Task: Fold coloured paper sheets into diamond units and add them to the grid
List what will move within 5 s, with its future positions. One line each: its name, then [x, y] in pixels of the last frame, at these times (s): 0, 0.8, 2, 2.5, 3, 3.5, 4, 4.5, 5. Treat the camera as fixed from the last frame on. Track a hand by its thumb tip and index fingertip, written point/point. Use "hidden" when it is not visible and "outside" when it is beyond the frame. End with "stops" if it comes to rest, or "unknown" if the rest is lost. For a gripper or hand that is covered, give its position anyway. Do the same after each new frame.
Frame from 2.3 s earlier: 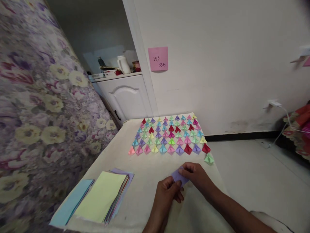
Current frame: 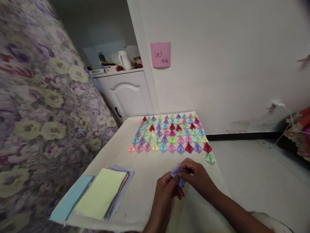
purple folded paper: [178, 173] [175, 172] [175, 171] [175, 172] [180, 175] [181, 178] [179, 181] [175, 174] [177, 176]
left hand: [179, 174]/[182, 181] [169, 169]/[177, 178] [176, 173]/[177, 176] [178, 174]/[179, 177] [181, 178]/[180, 180] [181, 179]/[178, 178] [181, 181]/[178, 178] [178, 175]/[174, 175] [173, 172]/[175, 177]
right hand: [180, 173]/[179, 175] [182, 176]/[173, 174] [179, 174]/[180, 173] [180, 171]/[180, 170] [181, 169]/[187, 174] [183, 174]/[190, 178] [181, 179]/[184, 183] [177, 176]/[179, 177] [178, 174]/[179, 175]

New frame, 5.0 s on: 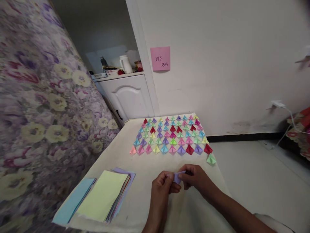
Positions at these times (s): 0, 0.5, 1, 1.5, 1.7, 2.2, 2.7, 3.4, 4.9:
left hand: [174, 174]/[176, 178] [174, 173]/[175, 180] [180, 177]/[181, 180] [177, 175]/[177, 177] [178, 176]/[177, 179] [180, 178]/[180, 181] [179, 178]/[180, 170] [177, 176]/[175, 176] [183, 180]/[182, 185]
right hand: [179, 175]/[180, 177] [178, 177]/[180, 178] [181, 176]/[181, 177] [184, 175]/[180, 171] [184, 176]/[180, 174] [184, 178]/[183, 179] [180, 178]/[179, 180] [181, 178]/[181, 181] [182, 174]/[184, 174]

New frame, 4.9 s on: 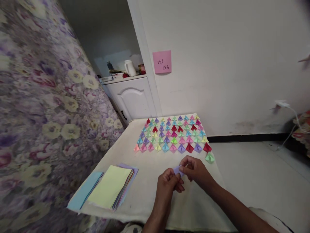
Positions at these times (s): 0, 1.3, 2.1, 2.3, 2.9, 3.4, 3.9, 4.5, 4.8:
left hand: [181, 173]/[180, 178] [181, 169]/[186, 176] [182, 170]/[185, 176] [181, 169]/[185, 176] [182, 170]/[185, 177] [180, 170]/[183, 175] [180, 169]/[183, 174] [176, 168]/[179, 172] [171, 166]/[174, 171]
right hand: [180, 168]/[182, 168] [184, 169]/[184, 167] [184, 170]/[185, 171] [185, 170]/[185, 172] [184, 172]/[185, 174] [185, 171]/[186, 173] [186, 171]/[187, 175] [184, 174]/[177, 175] [188, 182]/[173, 170]

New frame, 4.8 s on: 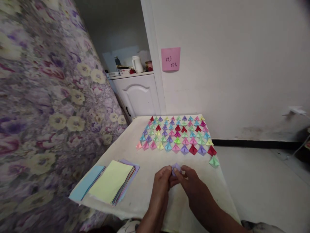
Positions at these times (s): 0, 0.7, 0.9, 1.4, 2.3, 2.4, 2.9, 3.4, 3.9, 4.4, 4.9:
purple folded paper: [176, 170] [180, 170] [181, 170] [177, 172] [183, 175] [183, 175] [183, 177] [182, 176] stops
left hand: [174, 167]/[176, 172] [177, 167]/[178, 174] [178, 168]/[180, 175] [184, 171]/[182, 174] [186, 175]/[184, 177] [185, 175]/[183, 177] [184, 177]/[182, 178] [183, 176]/[180, 171] [183, 176]/[180, 176] [177, 169]/[178, 177] [178, 170]/[179, 172]
right hand: [191, 185]/[175, 171] [184, 175]/[184, 172] [184, 175]/[184, 173] [182, 174]/[184, 176] [184, 172]/[186, 174] [184, 172]/[187, 175] [186, 173]/[189, 176] [184, 174]/[184, 177] [182, 174]/[184, 178] [182, 176]/[184, 178] [183, 172]/[184, 176]

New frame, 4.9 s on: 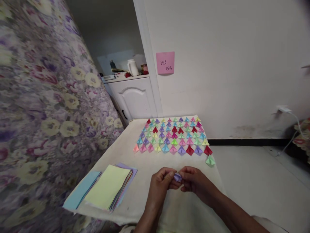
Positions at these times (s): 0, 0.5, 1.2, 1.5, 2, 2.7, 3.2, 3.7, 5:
left hand: [175, 171]/[176, 173] [174, 169]/[174, 175] [173, 169]/[175, 172] [173, 168]/[176, 174] [175, 174]/[177, 173] [170, 172]/[171, 173] [174, 174]/[172, 171] [172, 179]/[175, 175] [174, 182]/[177, 177]
right hand: [180, 173]/[181, 177] [181, 170]/[184, 175] [182, 173]/[180, 176] [182, 173]/[181, 176] [181, 174]/[180, 178] [181, 173]/[181, 177] [181, 175]/[180, 178] [180, 176]/[177, 180] [180, 174]/[177, 170]

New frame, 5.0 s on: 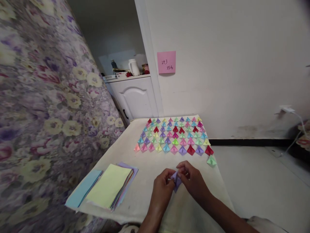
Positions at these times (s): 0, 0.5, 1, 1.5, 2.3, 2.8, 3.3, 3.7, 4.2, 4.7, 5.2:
purple folded paper: [176, 180] [178, 180] [175, 175] [177, 177] [179, 175] [179, 177] [180, 184] [180, 185] [181, 186] [182, 187] [178, 185]
left hand: [175, 182]/[178, 177] [176, 181]/[178, 170] [173, 178]/[175, 170] [173, 177]/[176, 172] [176, 176]/[178, 173] [176, 175]/[178, 173] [176, 183]/[180, 185] [176, 182]/[179, 185] [177, 182]/[180, 185] [172, 182]/[177, 182] [172, 184]/[178, 184]
right hand: [181, 174]/[179, 170] [179, 173]/[180, 175] [178, 179]/[177, 175] [179, 183]/[179, 178] [184, 177]/[182, 177] [185, 178]/[182, 178] [185, 181]/[183, 183] [183, 182]/[182, 186] [184, 184]/[183, 186] [192, 181]/[188, 182] [183, 183]/[183, 187]

